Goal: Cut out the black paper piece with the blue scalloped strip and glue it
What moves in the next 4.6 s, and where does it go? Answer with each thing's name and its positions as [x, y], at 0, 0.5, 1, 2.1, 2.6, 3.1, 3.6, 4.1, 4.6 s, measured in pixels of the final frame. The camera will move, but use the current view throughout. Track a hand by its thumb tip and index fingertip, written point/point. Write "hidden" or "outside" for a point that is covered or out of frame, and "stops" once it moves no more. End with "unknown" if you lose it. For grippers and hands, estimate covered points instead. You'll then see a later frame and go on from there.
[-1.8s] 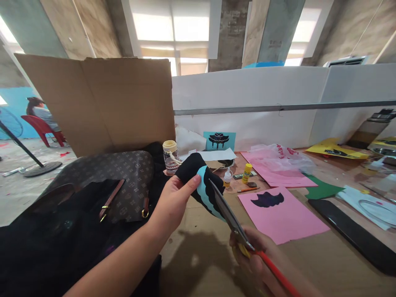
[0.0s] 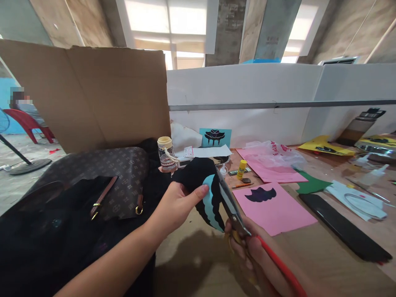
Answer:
black paper piece with blue scalloped strip: [205, 189] [206, 189] [200, 180] [204, 199] [190, 183] [185, 181] [190, 181] [196, 183] [195, 183]
scissors with red and yellow handles: [243, 232] [244, 231] [241, 231] hidden [234, 223] [232, 225] [230, 228] [234, 225] [236, 227]
left hand: [211, 186]/[207, 190] [211, 185]/[190, 207] [202, 175]/[200, 170] [188, 194]/[204, 191] [194, 170]/[196, 173] [193, 170]/[191, 167] [197, 174]/[195, 170] [204, 179]/[202, 172] [204, 180]/[200, 173]
right hand: [230, 237]/[220, 229] [234, 239]/[224, 235] [243, 232]/[225, 232] unknown

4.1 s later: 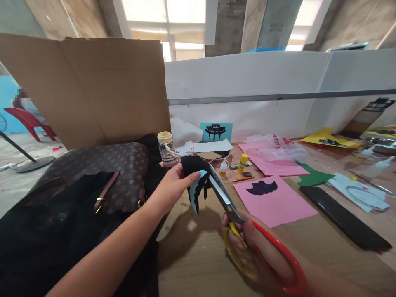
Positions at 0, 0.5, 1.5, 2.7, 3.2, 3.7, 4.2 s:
black paper piece with blue scalloped strip: [197, 177] [196, 177] [189, 184] [210, 169] [205, 163] [192, 169] [183, 167]
scissors with red and yellow handles: [235, 217] [237, 219] [234, 225] [241, 213] [241, 215] [238, 219] [235, 220]
left hand: [205, 173]/[202, 166] [204, 174]/[200, 167] [198, 193]/[199, 180] [218, 200]/[217, 182] [218, 194]/[209, 169] [200, 171]/[206, 179] [200, 168]/[200, 173]
right hand: [244, 215]/[223, 224] [241, 221]/[226, 227] [236, 232]/[224, 232] [245, 212]/[232, 221] [236, 224]/[224, 216] [229, 229]/[218, 224] [227, 231]/[218, 230]

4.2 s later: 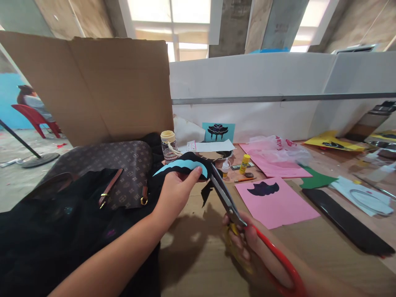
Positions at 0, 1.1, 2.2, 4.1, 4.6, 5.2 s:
black paper piece with blue scalloped strip: [186, 165] [189, 166] [189, 171] hidden [199, 177] [202, 176]
left hand: [203, 166]/[203, 172] [208, 171]/[208, 177] [208, 182]/[210, 184] unknown
right hand: [228, 230]/[219, 228] [244, 224]/[226, 226] [237, 224]/[222, 229] [241, 226]/[224, 227] [243, 227]/[225, 230] [247, 227]/[224, 228]

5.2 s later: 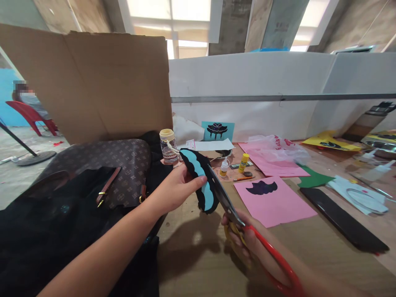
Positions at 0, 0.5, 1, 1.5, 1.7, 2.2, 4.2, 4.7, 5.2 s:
black paper piece with blue scalloped strip: [201, 175] [206, 181] [206, 184] [207, 188] [207, 188] [208, 193] hidden [192, 180] outside
scissors with red and yellow handles: [237, 222] [238, 221] [238, 219] [238, 219] [238, 220] [237, 218] [239, 218] [243, 209] [250, 220]
left hand: [212, 178]/[206, 174] [216, 184]/[212, 177] [215, 186]/[211, 180] [216, 191]/[214, 185] [216, 191]/[213, 185] [217, 197]/[216, 184] unknown
right hand: [246, 226]/[223, 227] [243, 225]/[224, 228] [240, 221]/[223, 223] [241, 220]/[223, 224] [241, 222]/[224, 225] [240, 223]/[224, 219] [241, 220]/[224, 220] [250, 224]/[242, 207] [234, 224]/[219, 204]

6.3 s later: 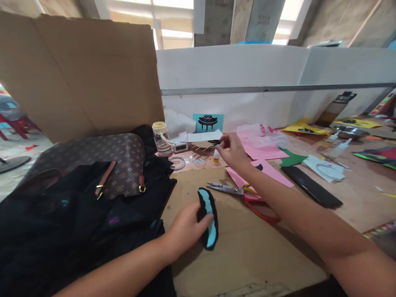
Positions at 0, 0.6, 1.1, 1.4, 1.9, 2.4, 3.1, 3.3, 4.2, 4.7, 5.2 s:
black paper piece with blue scalloped strip: [209, 217] [201, 200] [210, 216] [210, 216] [210, 216] [210, 216] [205, 210] [205, 210] [205, 207] stops
liquid glue bottle with white nozzle: [216, 157] [216, 152] [223, 186] [222, 191] [231, 179] [225, 190] [229, 215] [229, 228] [228, 202] [227, 205] [226, 206]
small white cap with loop: hidden hidden [215, 190] [215, 188] hidden hidden [187, 183] stops
left hand: [210, 215]/[211, 209] [205, 209]/[209, 199] [214, 185]/[209, 185] [218, 190]/[209, 195] [194, 172]/[189, 180] [191, 185]/[192, 182] [207, 217]/[210, 211] [207, 215]/[209, 211] [207, 222]/[213, 223] [208, 228]/[212, 229] [210, 228]/[219, 227]
right hand: [212, 147]/[214, 141] [211, 155]/[211, 150] [222, 194]/[216, 186] [222, 199]/[215, 190] [226, 185]/[223, 183] [220, 199]/[221, 195] [220, 224]/[218, 218] [217, 233]/[219, 223] [214, 217]/[219, 210] [215, 216]/[219, 211] [214, 221]/[218, 214]

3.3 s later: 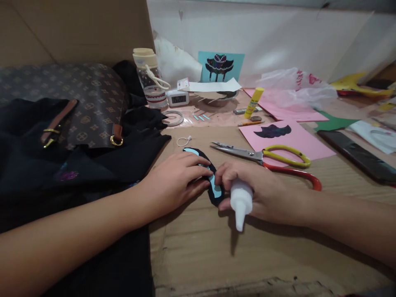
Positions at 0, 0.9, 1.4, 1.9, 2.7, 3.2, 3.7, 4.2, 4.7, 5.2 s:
black paper piece with blue scalloped strip: [208, 174] [209, 169] [206, 166] [207, 164] [211, 169] [207, 169] [198, 164] [194, 165] stops
liquid glue bottle with white nozzle: [241, 200] [247, 165] [244, 170] [242, 172] [241, 176] [243, 173] [252, 166] [251, 169] [248, 168] [247, 169]
left hand: [210, 181]/[213, 177] [209, 191]/[218, 192] [210, 198]/[216, 200] [215, 201]/[228, 200] [223, 202]/[218, 199] [214, 190]/[214, 190] [207, 183]/[204, 188] [205, 182]/[207, 184] [206, 181]/[208, 181] [206, 181]/[208, 180]
right hand: [222, 205]/[227, 193] [220, 184]/[230, 175] [222, 184]/[230, 177] [221, 191]/[228, 181] [222, 188]/[229, 183] [219, 185]/[227, 179] [245, 167]/[237, 159] [237, 170]/[238, 166] stops

